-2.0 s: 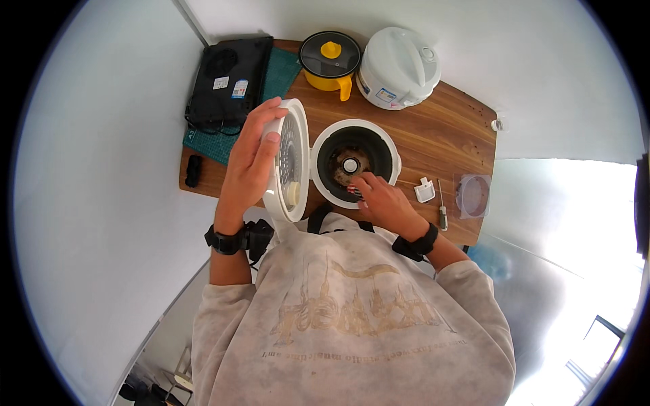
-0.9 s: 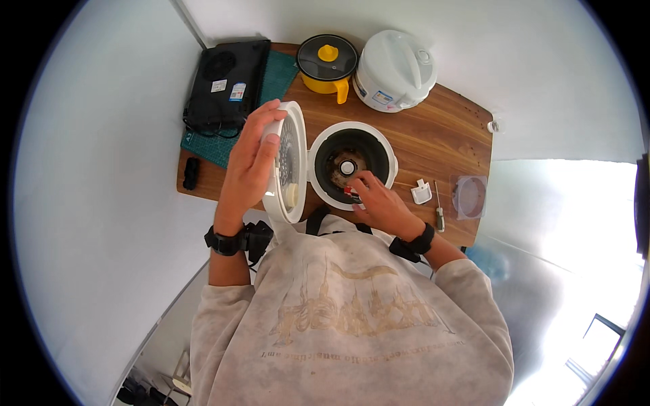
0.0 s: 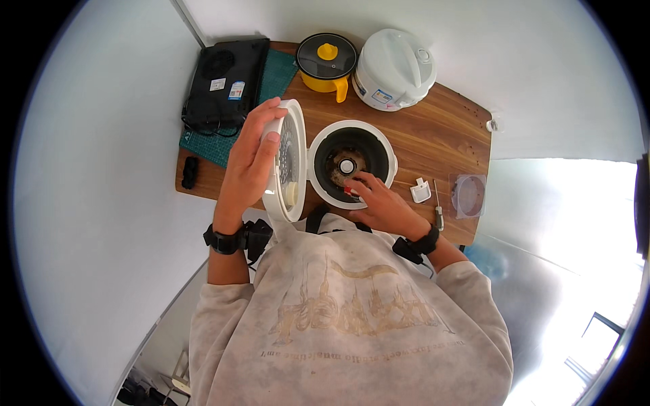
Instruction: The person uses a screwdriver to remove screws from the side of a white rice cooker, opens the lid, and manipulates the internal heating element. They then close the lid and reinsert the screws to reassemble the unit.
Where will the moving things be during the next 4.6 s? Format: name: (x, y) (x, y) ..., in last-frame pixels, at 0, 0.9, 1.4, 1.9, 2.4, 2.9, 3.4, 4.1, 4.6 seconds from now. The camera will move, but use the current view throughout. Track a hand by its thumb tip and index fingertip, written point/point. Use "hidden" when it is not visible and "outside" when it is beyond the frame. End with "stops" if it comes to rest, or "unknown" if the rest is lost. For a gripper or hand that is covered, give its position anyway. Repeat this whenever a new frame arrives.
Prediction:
white rice cooker with hinged lid: (328, 164) (327, 164) (328, 164) (328, 163) (333, 161) (340, 160) stops
stars-and-stripes screwdriver: (349, 190) (354, 190) (352, 189) (355, 191) (448, 157) (437, 172) (440, 176) (439, 186) (440, 189)
right hand: (358, 208)/(351, 188) (371, 203)/(362, 188) (367, 204)/(357, 188) (373, 205)/(363, 188) (465, 174)/(468, 162) (447, 181)/(442, 182) (437, 187)/(447, 186) (428, 199)/(437, 194) (429, 198)/(437, 195)

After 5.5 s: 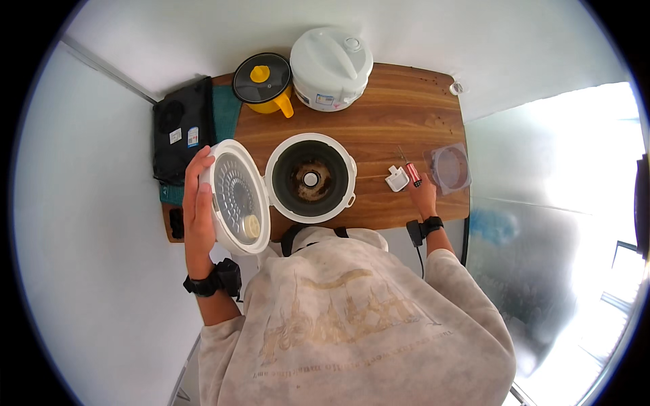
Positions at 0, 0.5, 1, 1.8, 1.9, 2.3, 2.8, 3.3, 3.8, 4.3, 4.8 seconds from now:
white rice cooker with hinged lid: (287, 183) (288, 184) (283, 186) (267, 194) (265, 195) (262, 195) (261, 196) (262, 198) (260, 201) (264, 200) (281, 185)
stars-and-stripes screwdriver: (412, 172) (383, 175) (370, 181) (363, 191) (362, 192) (355, 201) stops
left hand: (202, 183)/(212, 159) (205, 183)/(213, 159) (212, 184)/(215, 159) (221, 183)/(219, 159) (221, 184)/(219, 160) (225, 186)/(222, 161) (227, 186)/(223, 160) (225, 184)/(221, 159) (223, 185)/(222, 158) (230, 186)/(220, 158) (210, 180)/(201, 158)
right hand: (409, 182)/(416, 177) (381, 187)/(390, 180) (373, 191)/(381, 180) (307, 197)/(310, 162) (308, 197)/(309, 161) (310, 196)/(307, 161) (317, 175)/(307, 159) (313, 188)/(308, 157) (303, 183)/(311, 167) (316, 178)/(314, 162) (343, 161)/(349, 149)

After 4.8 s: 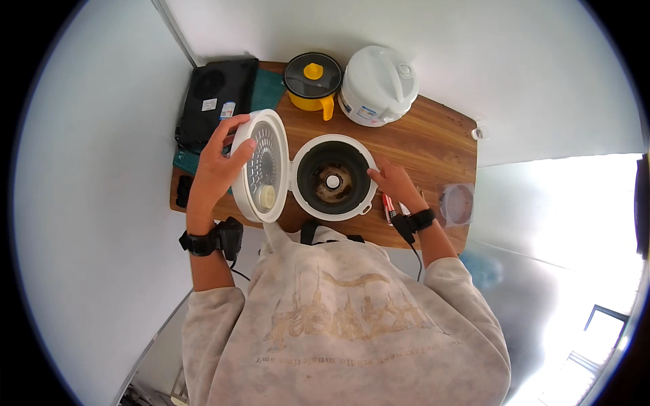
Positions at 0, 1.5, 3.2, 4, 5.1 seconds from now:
white rice cooker with hinged lid: (310, 176) (303, 176) (314, 176) (331, 174) (329, 173)
left hand: (251, 143)/(249, 120) (241, 158)/(227, 135) (229, 168)/(263, 172) (303, 211)/(285, 165) (298, 202)/(299, 179)
right hand: (369, 173)/(376, 164) (367, 168)/(374, 179) (279, 213)/(284, 198) (316, 206)/(305, 173) (316, 201)/(305, 171)

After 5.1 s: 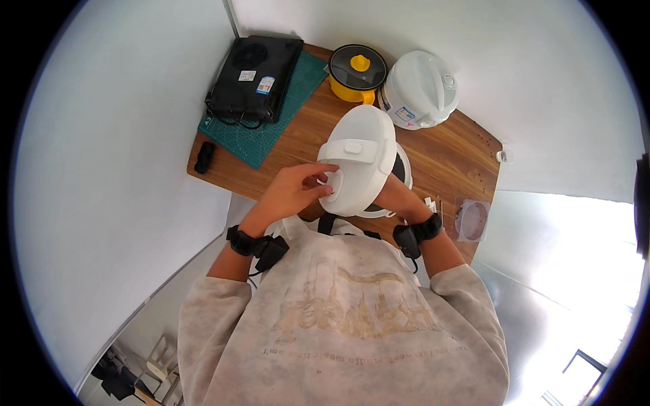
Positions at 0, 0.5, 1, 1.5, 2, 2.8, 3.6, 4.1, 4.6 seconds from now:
white rice cooker with hinged lid: (362, 167) (366, 167) (367, 166) (365, 162) (352, 160) stops
left hand: (331, 192)/(335, 170) (348, 212)/(346, 165) (358, 213)/(352, 166) (351, 204)/(353, 161) (304, 176)/(308, 155) (283, 165)/(283, 134) (298, 237)/(290, 242) (387, 213)/(384, 212) (432, 195)/(431, 194)
right hand: (350, 195)/(344, 164) (356, 232)/(348, 206) (359, 207)/(356, 187) (361, 199)/(358, 178) (323, 219)/(327, 194) (428, 208)/(428, 207) (435, 195)/(436, 195) (429, 190)/(427, 188) (437, 201)/(433, 198)

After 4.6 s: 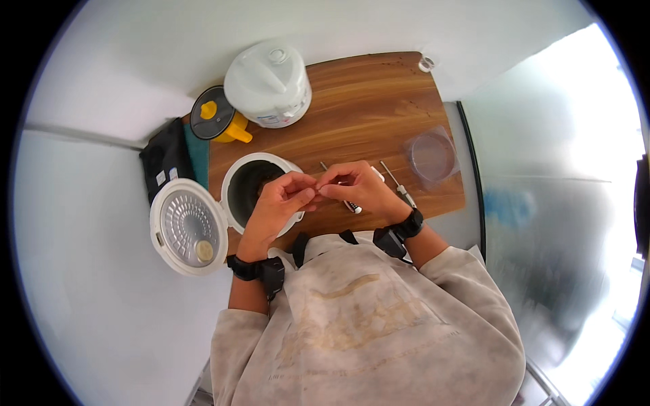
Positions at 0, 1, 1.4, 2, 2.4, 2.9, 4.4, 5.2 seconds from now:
white rice cooker with hinged lid: (242, 200) (242, 200) (242, 200) (242, 200) (242, 200) (242, 200) (234, 210) (234, 209)
stars-and-stripes screwdriver: (350, 204) (343, 190) (343, 188) (360, 176) (328, 189) (324, 194) (271, 211) (270, 215)
small metal screw: (316, 189) (288, 192) (278, 193) (275, 190) (274, 195) (270, 194) (249, 226) hidden
left hand: (312, 190)/(317, 185) (280, 189)/(285, 186) (270, 192)/(275, 192) (268, 191)/(274, 187) (265, 194)/(273, 187) (262, 193)/(270, 187) (180, 214)/(158, 193) (180, 222)/(164, 194)
right hand: (322, 192)/(317, 190) (344, 196)/(352, 193) (347, 203)/(355, 192) (377, 188)/(374, 169) (352, 200)/(344, 178) (353, 204)/(337, 179) (291, 203)/(289, 187) (282, 213)/(279, 199)

